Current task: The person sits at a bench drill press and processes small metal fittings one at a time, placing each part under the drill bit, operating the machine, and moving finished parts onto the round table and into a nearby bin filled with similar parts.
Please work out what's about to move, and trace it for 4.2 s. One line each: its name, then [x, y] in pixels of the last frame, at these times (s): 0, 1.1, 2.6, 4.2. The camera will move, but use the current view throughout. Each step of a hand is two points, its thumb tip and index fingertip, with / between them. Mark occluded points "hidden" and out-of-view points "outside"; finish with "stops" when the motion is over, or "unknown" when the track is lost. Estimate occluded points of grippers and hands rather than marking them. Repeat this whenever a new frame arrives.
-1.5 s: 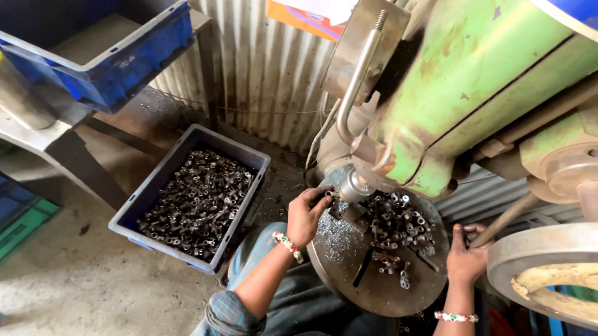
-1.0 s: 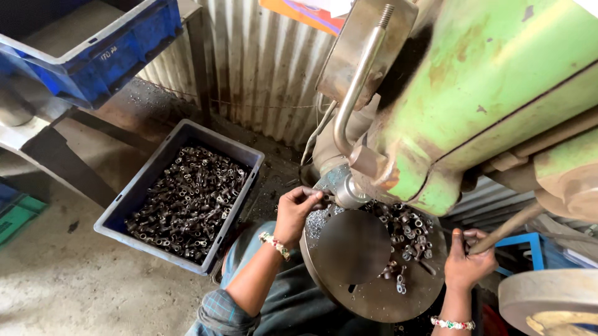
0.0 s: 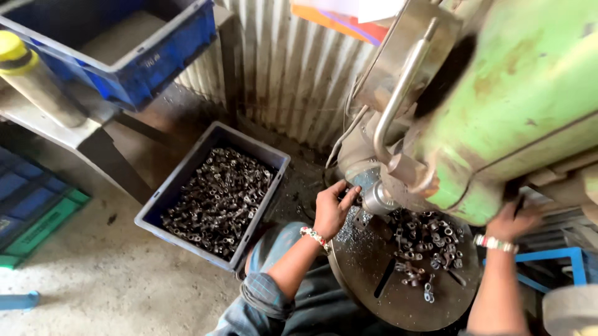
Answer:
small metal fitting: [353, 196] [320, 193] hidden [276, 187]
left hand: [358, 190]/[348, 194] [314, 164]/[310, 188] [349, 185]/[344, 192] [256, 173]/[266, 192]
right hand: [504, 179]/[511, 189] [475, 226]/[503, 215] [504, 172]/[508, 183] unknown

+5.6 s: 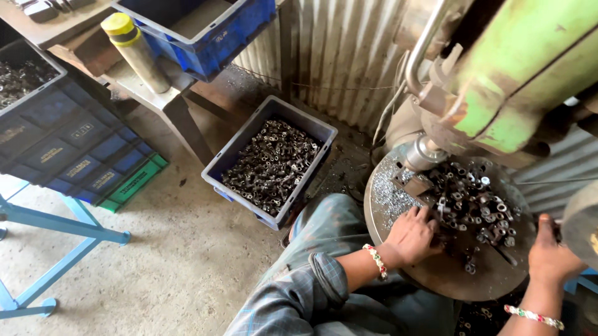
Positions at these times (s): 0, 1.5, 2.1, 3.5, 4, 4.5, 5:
drill press feed lever: hidden outside hidden outside outside [591, 257] [573, 259]
left hand: [438, 249]/[431, 227] [391, 163]/[396, 162] [397, 167]/[401, 163] [394, 160]/[390, 170] [403, 161]/[399, 168] [397, 146]/[393, 157] [396, 143]/[393, 153]
right hand: [543, 220]/[560, 223] [547, 219]/[568, 225] [579, 134]/[587, 145] [552, 212]/[565, 222] [576, 134]/[585, 144] [551, 234]/[565, 247] [542, 242]/[553, 257]

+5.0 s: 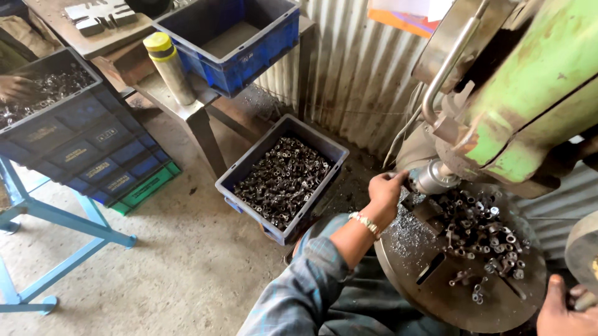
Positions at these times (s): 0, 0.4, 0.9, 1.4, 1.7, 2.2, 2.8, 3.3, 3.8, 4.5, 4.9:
drill press feed lever: [585, 301] [584, 302] hidden hidden hidden hidden outside outside outside outside outside
small metal fitting: [404, 182] [404, 185] [372, 161] hidden hidden hidden hidden hidden hidden hidden hidden
small metal fitting: [461, 278] [461, 278] [461, 278] [461, 278] [431, 254] [389, 219] [406, 191] [406, 187] [408, 188] [392, 172] [400, 187]
left hand: [407, 169]/[403, 178] [404, 169]/[403, 176] [363, 140]/[369, 149] [386, 211]/[388, 211] [459, 292]/[448, 264] [401, 224]/[395, 218] [400, 188]/[400, 188] [414, 187]/[402, 190] [405, 175]/[395, 182] [401, 169]/[395, 183] [406, 183]/[401, 193]
right hand: [553, 281]/[564, 298] [556, 281]/[566, 296] [553, 284]/[567, 298] [554, 285]/[597, 285] [548, 279]/[587, 278] [553, 278]/outside [565, 273]/[581, 289] [594, 218]/outside [584, 220]/[597, 225] [550, 255]/[577, 257] [558, 259]/[569, 267]

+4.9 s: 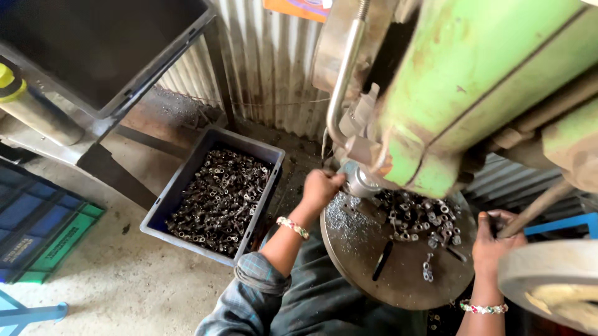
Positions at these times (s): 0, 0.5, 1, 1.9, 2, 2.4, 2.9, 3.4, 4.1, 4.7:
drill press feed lever: [534, 209] [538, 207] [542, 204] hidden hidden hidden [548, 189] [537, 209] hidden hidden
small metal fitting: [338, 181] [344, 187] [306, 178] hidden hidden hidden hidden hidden hidden hidden
small metal fitting: [427, 270] [427, 270] [427, 270] hidden hidden hidden [327, 197] [342, 187] [343, 185] [331, 184]
left hand: [343, 174]/[341, 183] [348, 182]/[347, 193] [296, 167]/[302, 181] [407, 276]/[420, 266] [412, 271]/[421, 263] [404, 273]/[408, 263] [322, 200]/[320, 193] [337, 185]/[340, 180] [342, 184]/[346, 180] [330, 170]/[324, 181]
right hand: [481, 211]/[491, 216] [497, 145]/[508, 148] [483, 212]/[495, 217] [483, 216]/[499, 206] [492, 218]/[499, 207] [510, 228]/[495, 211] [496, 220]/[497, 205] [482, 218]/[494, 224] [504, 144]/[503, 155] [482, 217]/[507, 204]

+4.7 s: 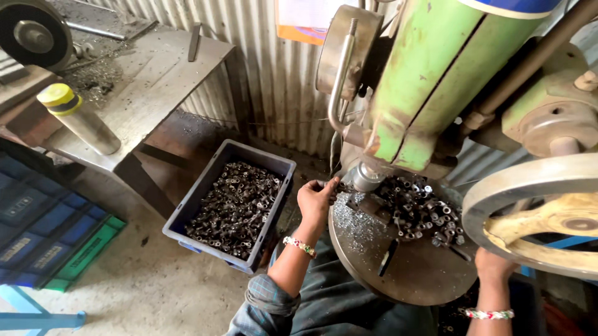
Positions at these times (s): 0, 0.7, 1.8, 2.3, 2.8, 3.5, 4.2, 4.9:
drill press feed lever: hidden [537, 211] hidden hidden hidden [555, 192] [544, 215] hidden
small metal fitting: [338, 189] [350, 195] [243, 183] hidden hidden hidden hidden hidden
small metal fitting: hidden hidden hidden hidden [362, 235] [341, 186] [352, 193] [353, 193]
left hand: [337, 177]/[332, 188] [349, 185]/[347, 191] [248, 175]/[252, 175] [395, 251]/[390, 237] [370, 238]/[367, 229] [347, 177]/[340, 188] [353, 183]/[351, 189] [352, 192]/[353, 188]
right hand: [486, 222]/[509, 209] [493, 211]/[501, 220] [479, 238]/[512, 215] [471, 232]/[505, 218] [477, 230]/[492, 226] [489, 226]/[507, 232] [493, 225]/[507, 230] [494, 142]/[506, 150]

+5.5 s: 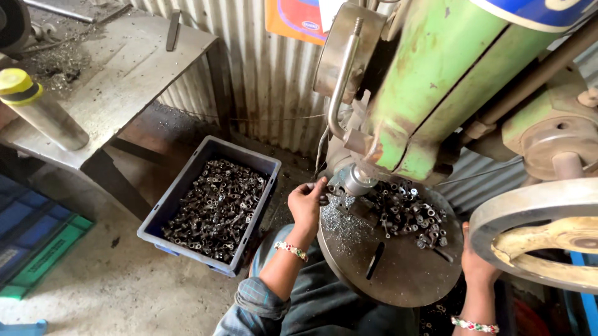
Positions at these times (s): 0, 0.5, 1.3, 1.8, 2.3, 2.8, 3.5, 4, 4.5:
drill press feed lever: hidden [515, 210] hidden hidden hidden hidden hidden hidden [519, 188]
small metal fitting: [323, 197] [338, 198] [283, 175] hidden hidden hidden hidden hidden hidden
small metal fitting: hidden hidden hidden hidden hidden [314, 209] [337, 191] [336, 193] [314, 188]
left hand: [325, 179]/[324, 187] [337, 187]/[335, 195] [269, 171]/[279, 180] [370, 257]/[373, 248] [378, 242]/[389, 230] [314, 205]/[314, 198] [334, 186]/[340, 184] [336, 190]/[336, 189] [315, 181]/[315, 184]
right hand: [462, 219]/[493, 214] [472, 205]/[483, 214] [468, 220]/[479, 227] [458, 221]/[476, 216] [455, 221]/[472, 216] [463, 225]/[472, 231] [466, 225]/[475, 229] [485, 158]/[490, 163] [466, 213]/[472, 208]

